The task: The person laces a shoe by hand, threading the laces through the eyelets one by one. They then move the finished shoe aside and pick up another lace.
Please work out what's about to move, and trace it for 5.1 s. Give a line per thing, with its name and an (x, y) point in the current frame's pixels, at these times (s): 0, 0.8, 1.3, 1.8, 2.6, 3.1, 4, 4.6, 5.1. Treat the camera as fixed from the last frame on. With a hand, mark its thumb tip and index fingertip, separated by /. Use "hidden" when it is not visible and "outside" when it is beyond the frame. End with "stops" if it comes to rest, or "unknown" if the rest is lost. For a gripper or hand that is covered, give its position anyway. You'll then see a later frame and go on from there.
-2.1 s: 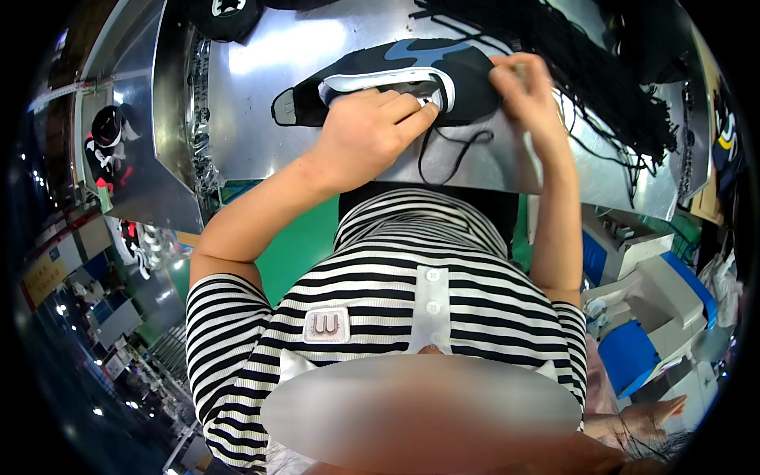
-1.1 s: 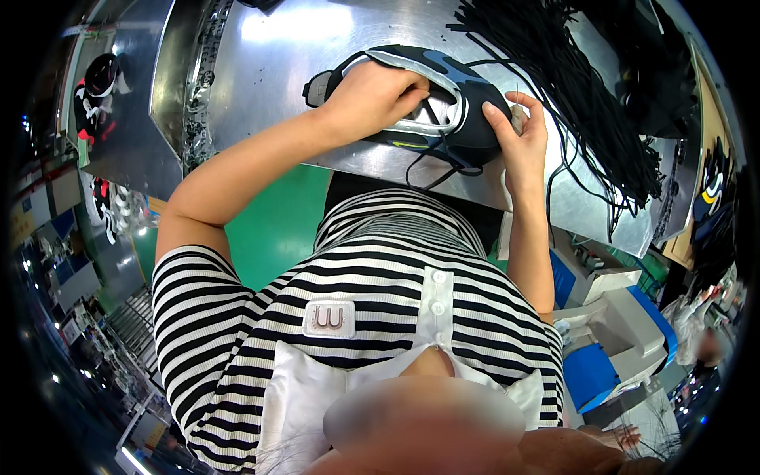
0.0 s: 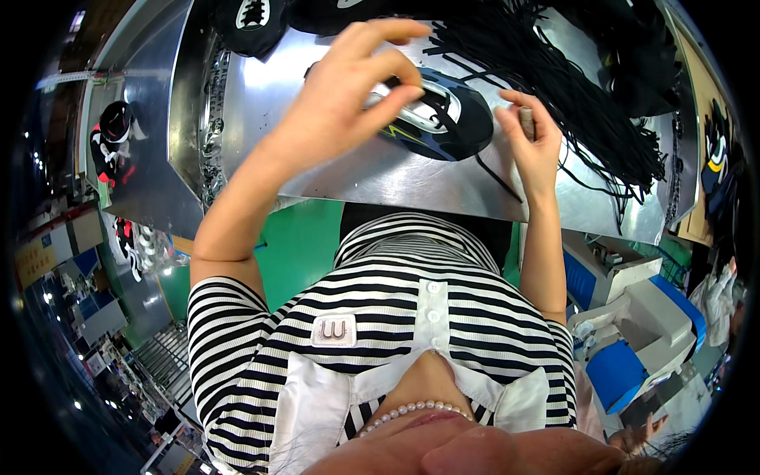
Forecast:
black shoelace: (437, 114) (445, 139) (449, 147) (447, 144) (352, 80) (435, 118) (440, 108) (442, 107) (440, 121)
small lacing awl: (527, 120) (461, 116) (471, 137) (452, 123) (475, 79) (454, 126) (444, 139) (447, 141) (476, 136)
left hand: (404, 89)/(405, 84) (431, 110)/(424, 128) (426, 123)/(419, 131) (422, 121)/(419, 141) (173, 82)/(179, 69) (407, 138)/(402, 130) (421, 132)/(417, 115) (422, 136)/(419, 114) (417, 149)/(419, 144)
right hand: (491, 114)/(499, 103) (436, 117)/(447, 97) (451, 133)/(459, 128) (448, 125)/(456, 123) (466, 80)/(469, 77) (447, 131)/(452, 118) (437, 143)/(445, 139) (441, 143)/(448, 140) (454, 143)/(458, 136)

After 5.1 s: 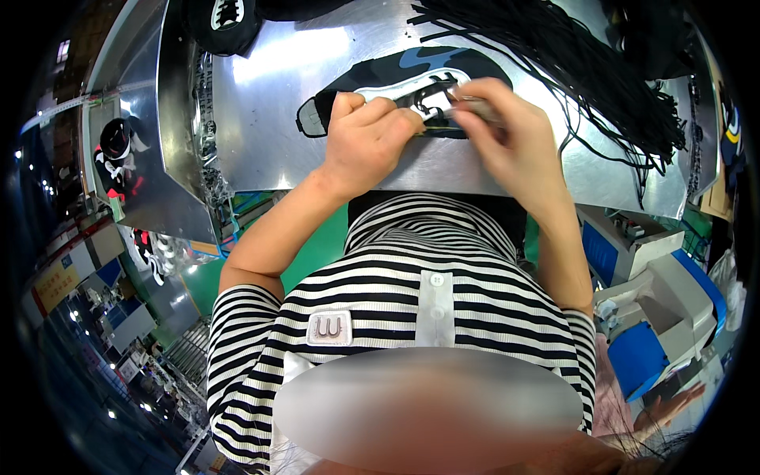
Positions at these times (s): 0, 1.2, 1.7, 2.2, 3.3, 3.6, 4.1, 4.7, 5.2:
black and blue shoe upper: (406, 93) (404, 111) (407, 115) (407, 117) (400, 110) (406, 96) (411, 95) (416, 88) (444, 81)
black shoelace: (430, 95) (424, 121) (428, 128) (446, 113) (427, 120) (414, 107) (435, 103) (440, 84) (467, 112)
small lacing awl: (475, 108) (456, 114) (454, 117) (479, 78) (443, 108) (448, 96) (457, 77) (514, 100) (509, 104)
left hand: (412, 128)/(412, 123) (409, 145)/(412, 139) (412, 147)/(412, 143) (417, 142)/(414, 109) (413, 114)/(407, 70) (409, 113)/(418, 60) (412, 88)/(399, 38) (381, 119)/(374, 74) (445, 96)/(451, 69)
right hand: (450, 119)/(454, 110) (429, 125)/(425, 110) (434, 130)/(432, 114) (444, 87)/(443, 79) (437, 114)/(447, 107) (421, 94)/(432, 88) (460, 82)/(459, 73) (473, 101)/(493, 85) (447, 202)/(444, 190)

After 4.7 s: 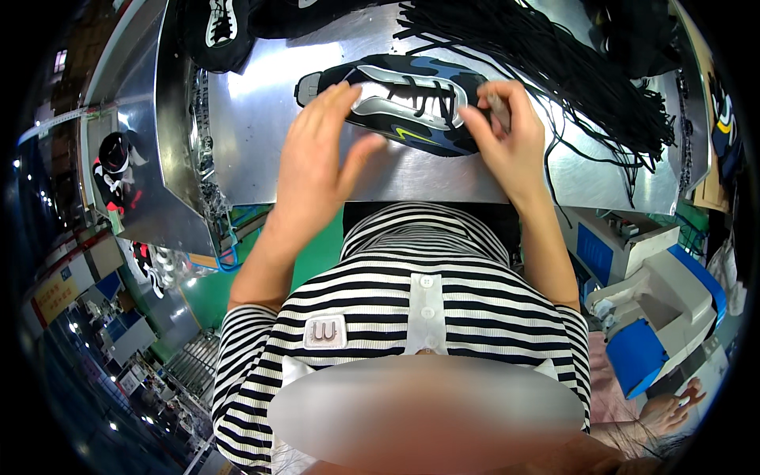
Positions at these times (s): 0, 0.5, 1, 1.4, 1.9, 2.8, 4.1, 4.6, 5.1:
black and blue shoe upper: (401, 102) (430, 94) (430, 91) (430, 88) (408, 102) (416, 99) (398, 107) (399, 122) (396, 133)
black shoelace: (425, 97) (453, 123) (444, 121) (451, 80) (433, 92) (447, 97) (426, 153) (436, 135) (424, 129)
small lacing awl: (498, 109) (493, 113) (489, 118) (486, 121) (476, 118) (478, 139) hidden hidden (457, 112)
left hand: (369, 134)/(361, 91) (431, 109)/(436, 82) (432, 108)/(432, 90) (442, 108)/(436, 93) (420, 113)/(413, 100) (440, 126)/(418, 111) (405, 140)/(413, 132) (414, 145)/(414, 136) (400, 110)/(393, 92)
right hand: (457, 112)/(477, 96) (437, 211)/(433, 199) (420, 239)/(410, 217) (453, 115)/(453, 108) (448, 122)/(448, 113) (461, 138)/(470, 128) (432, 131)/(424, 115) (449, 89)/(445, 71) (427, 115)/(424, 107)

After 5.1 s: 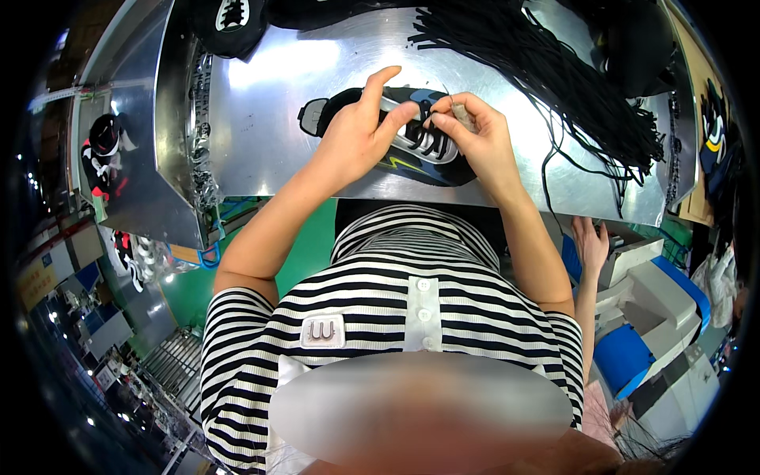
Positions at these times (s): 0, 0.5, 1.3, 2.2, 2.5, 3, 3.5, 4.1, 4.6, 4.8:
black and blue shoe upper: (401, 133) (395, 122) (404, 129) (412, 125) (406, 122) (415, 125) (426, 107) (411, 115) (410, 107) (410, 108)
black shoelace: (430, 131) (429, 137) (426, 144) (431, 134) (428, 127) (425, 116) (422, 123) (426, 111) (428, 101) (428, 100)
small lacing awl: (462, 116) (449, 106) (435, 123) (492, 108) (457, 101) (444, 130) (438, 209) (477, 160) (457, 130) (464, 114)
left hand: (408, 110)/(400, 93) (419, 118)/(407, 100) (411, 128)/(412, 97) (411, 117)/(403, 67) (411, 115)/(398, 62) (424, 122)/(427, 86) (422, 81)/(416, 62) (394, 138)/(395, 118) (403, 128)/(400, 110) (409, 131)/(406, 111)
right hand: (434, 117)/(431, 110) (427, 109)/(425, 100) (433, 129)/(441, 121) (463, 103)/(472, 100) (452, 105)/(455, 98) (440, 131)/(430, 110) (421, 194)/(411, 184) (451, 153)/(447, 135) (423, 129)/(425, 127) (431, 105)/(432, 106)

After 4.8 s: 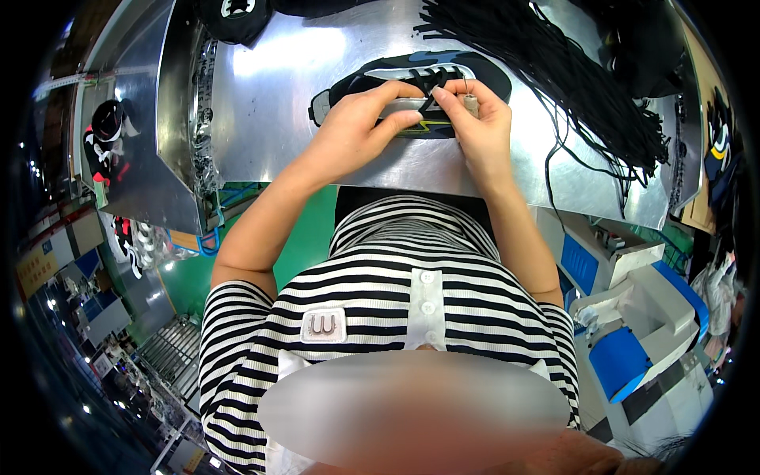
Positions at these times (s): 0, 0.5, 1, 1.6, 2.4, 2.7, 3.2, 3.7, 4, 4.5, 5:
black and blue shoe upper: (416, 95) (413, 91) (419, 95) (425, 119) (422, 117) (423, 119) (435, 120) (463, 98) (440, 90) (409, 97) (361, 99)
black shoelace: (435, 88) (436, 86) (437, 89) (447, 117) (436, 119) (437, 118) (436, 128) (466, 104) (444, 94) (426, 109) (393, 122)
small lacing awl: (470, 103) (452, 129) (473, 105) (494, 79) (460, 93) (472, 107) hidden hidden hidden hidden (438, 115)
left hand: (414, 118)/(411, 98) (417, 114)/(412, 97) (420, 135)/(430, 115) (404, 160)/(374, 145) (418, 88)/(404, 101) (418, 90)/(420, 91) (433, 86)/(436, 91) (424, 92)/(440, 88) (375, 83)/(391, 57) (371, 88)/(397, 71) (374, 117)/(391, 97)
right hand: (437, 93)/(439, 94) (441, 129)/(451, 127) (431, 124)/(437, 127) (477, 79)/(482, 72) (442, 98)/(447, 92) (450, 111)/(454, 106) (479, 80)/(481, 73) (536, 75)/(485, 62) (550, 76)/(532, 52) (498, 81)/(487, 80) (411, 121)/(419, 113)

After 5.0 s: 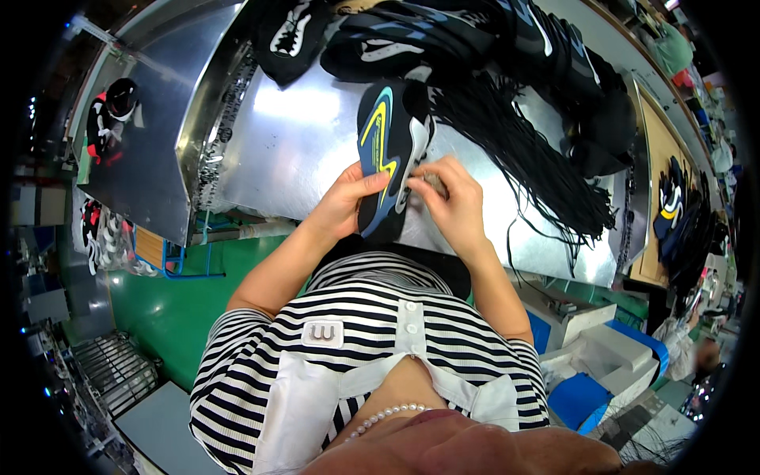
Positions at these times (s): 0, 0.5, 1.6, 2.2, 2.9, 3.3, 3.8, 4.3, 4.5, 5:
black and blue shoe upper: (392, 157) (310, 143) outside (293, 22) (293, 22) (293, 22) (293, 22) hidden hidden hidden
black shoelace: (410, 178) (334, 156) hidden (288, 19) hidden hidden hidden hidden hidden hidden
small lacing awl: (433, 183) (415, 181) (455, 137) (428, 106) (475, 219) (455, 211) (418, 157) (435, 169) stops
black and blue shoe upper: (389, 62) (389, 62) (389, 62) (380, 64) (356, 165) (382, 158) (381, 157) (384, 149) stops
black shoelace: hidden hidden hidden (394, 91) (443, 235) (399, 236) (387, 215) (403, 212) (404, 220) (394, 209)
left hand: (387, 176)/(400, 164) (308, 144)/(317, 126) (332, 1)/outside (335, 67)/(328, 55) (405, 216)/(414, 184) (334, 155)/(333, 141) (388, 132)/(400, 150) (394, 146)/(409, 149) (401, 151)/(408, 153) (395, 154)/(402, 154)
right hand: (413, 184)/(420, 179) (390, 184)/(391, 175) (455, 140)/(457, 132) (405, 105)/(404, 101) (458, 212)/(453, 209) (436, 208)/(431, 206) (402, 148)/(397, 150) (412, 161)/(410, 163) (408, 167)/(410, 170) (418, 168)/(418, 161)

